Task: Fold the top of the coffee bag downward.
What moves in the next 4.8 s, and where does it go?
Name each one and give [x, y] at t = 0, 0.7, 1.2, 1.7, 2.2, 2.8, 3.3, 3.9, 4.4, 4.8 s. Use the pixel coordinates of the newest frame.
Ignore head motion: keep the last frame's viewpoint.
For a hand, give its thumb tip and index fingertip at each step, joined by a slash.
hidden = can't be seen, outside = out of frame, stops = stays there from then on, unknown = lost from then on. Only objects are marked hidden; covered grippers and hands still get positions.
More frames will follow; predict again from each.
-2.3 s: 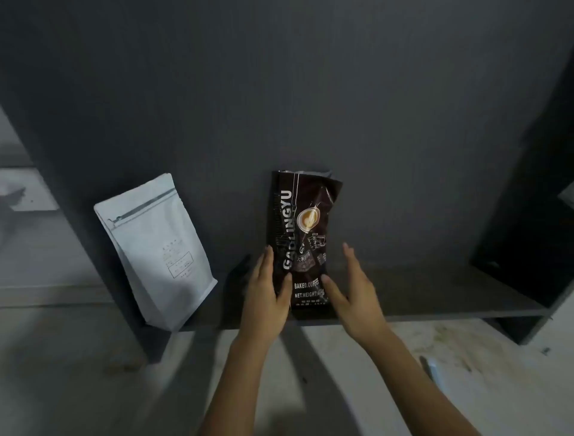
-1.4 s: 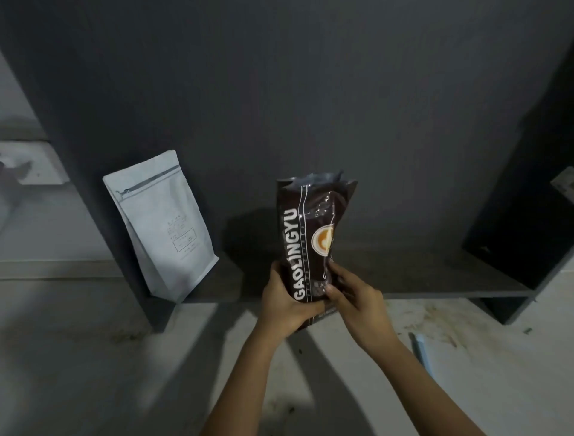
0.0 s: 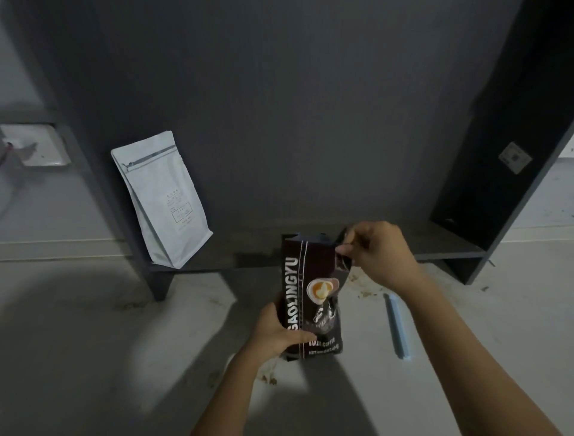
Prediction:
dark brown coffee bag: [314, 298] [304, 296] [313, 299] [315, 294] [315, 288] [314, 308] [316, 310] [314, 317] [315, 330] [315, 331]
left hand: [315, 343]/[301, 305] [295, 334]/[287, 301] [298, 334]/[290, 303] [297, 329]/[287, 321] [309, 294]/[299, 281] [309, 279]/[308, 274] [301, 268]/[310, 260] [303, 294]/[298, 275] [297, 299]/[298, 302] [303, 299]/[308, 294]
right hand: [337, 247]/[348, 254] [321, 316]/[331, 260] [312, 343]/[319, 302] [326, 331]/[331, 317] [321, 304]/[338, 280] [330, 284]/[340, 290] [348, 271]/[340, 271] [332, 307]/[331, 288] [335, 306]/[347, 308] [320, 293]/[319, 292]

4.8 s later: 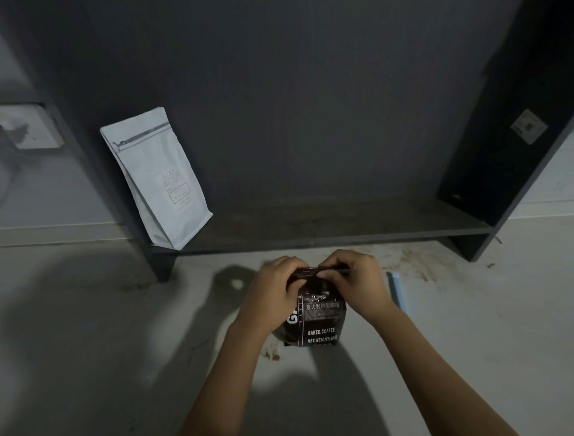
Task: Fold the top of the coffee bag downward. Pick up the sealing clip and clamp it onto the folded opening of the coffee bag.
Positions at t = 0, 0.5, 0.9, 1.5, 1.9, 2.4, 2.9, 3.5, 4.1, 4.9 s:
light blue sealing clip: [397, 293] [397, 293] [397, 293] [398, 291] [390, 267] [339, 262] [318, 285] [315, 280] [348, 261] [361, 276]
left hand: [304, 279]/[308, 273] [295, 273]/[307, 278] [296, 271]/[307, 272] [288, 276]/[295, 274] [288, 281]/[304, 278] [295, 271]/[307, 272] [282, 262]/[296, 280] [279, 264]/[293, 281] [294, 268]/[299, 281] [301, 284]/[277, 282]
right hand: [320, 272]/[319, 271] [334, 273]/[335, 274] [344, 273]/[345, 278] [384, 308]/[406, 301] [394, 289]/[394, 293] [354, 268]/[361, 288] [333, 291]/[337, 292] [339, 282]/[342, 288] [383, 263]/[379, 267] [383, 280]/[381, 268]

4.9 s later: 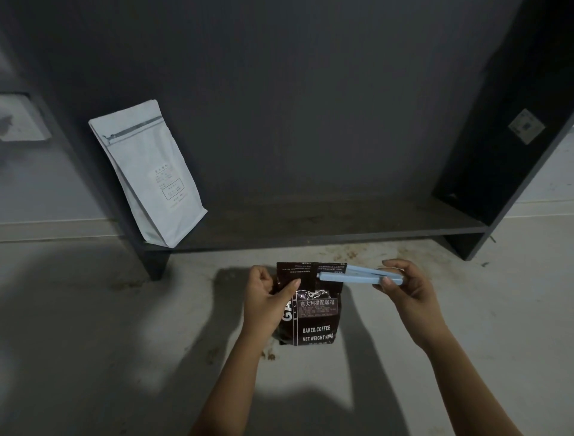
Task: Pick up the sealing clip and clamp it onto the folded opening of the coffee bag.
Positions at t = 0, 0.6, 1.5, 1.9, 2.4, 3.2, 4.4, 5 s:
light blue sealing clip: [361, 275] [359, 274] [365, 275] [365, 275] [361, 276] [333, 282] [310, 281] [310, 281]
left hand: [297, 283]/[274, 280] [296, 284]/[274, 278] [297, 284]/[275, 276] [298, 284]/[276, 276] [300, 288]/[284, 273] [294, 295]/[278, 274] [292, 279]/[299, 274] [292, 274]/[297, 280]
right hand: [380, 279]/[379, 267] [378, 279]/[378, 272] [376, 285]/[378, 273] [374, 287]/[375, 282] [371, 287]/[370, 281] [343, 291]/[347, 287] [325, 284]/[341, 273] [325, 283]/[342, 273]

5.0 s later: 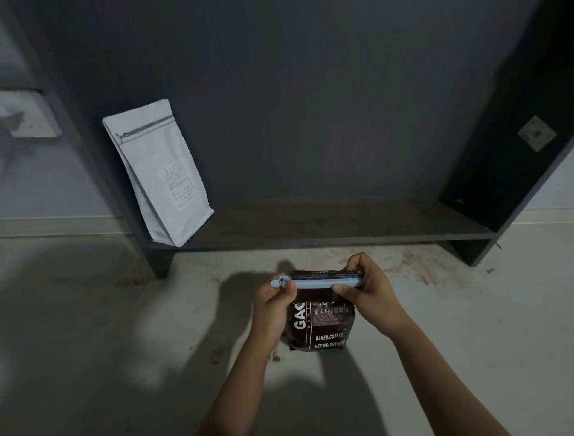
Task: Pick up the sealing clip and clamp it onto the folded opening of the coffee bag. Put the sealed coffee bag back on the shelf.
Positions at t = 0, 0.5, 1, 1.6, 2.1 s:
dark brown coffee bag: [322, 311] [322, 311] [321, 312] [310, 289] [214, 190]
light blue sealing clip: [318, 283] [320, 283] [320, 282] [310, 262] [186, 169]
left hand: [300, 276]/[305, 283] [302, 276]/[301, 283] [303, 295]/[306, 297] [301, 312]/[291, 274] [228, 204]/[204, 200]
right hand: [333, 286]/[350, 276] [332, 287]/[348, 277] [348, 292]/[340, 284] [317, 310]/[320, 270] [237, 244]/[243, 205]

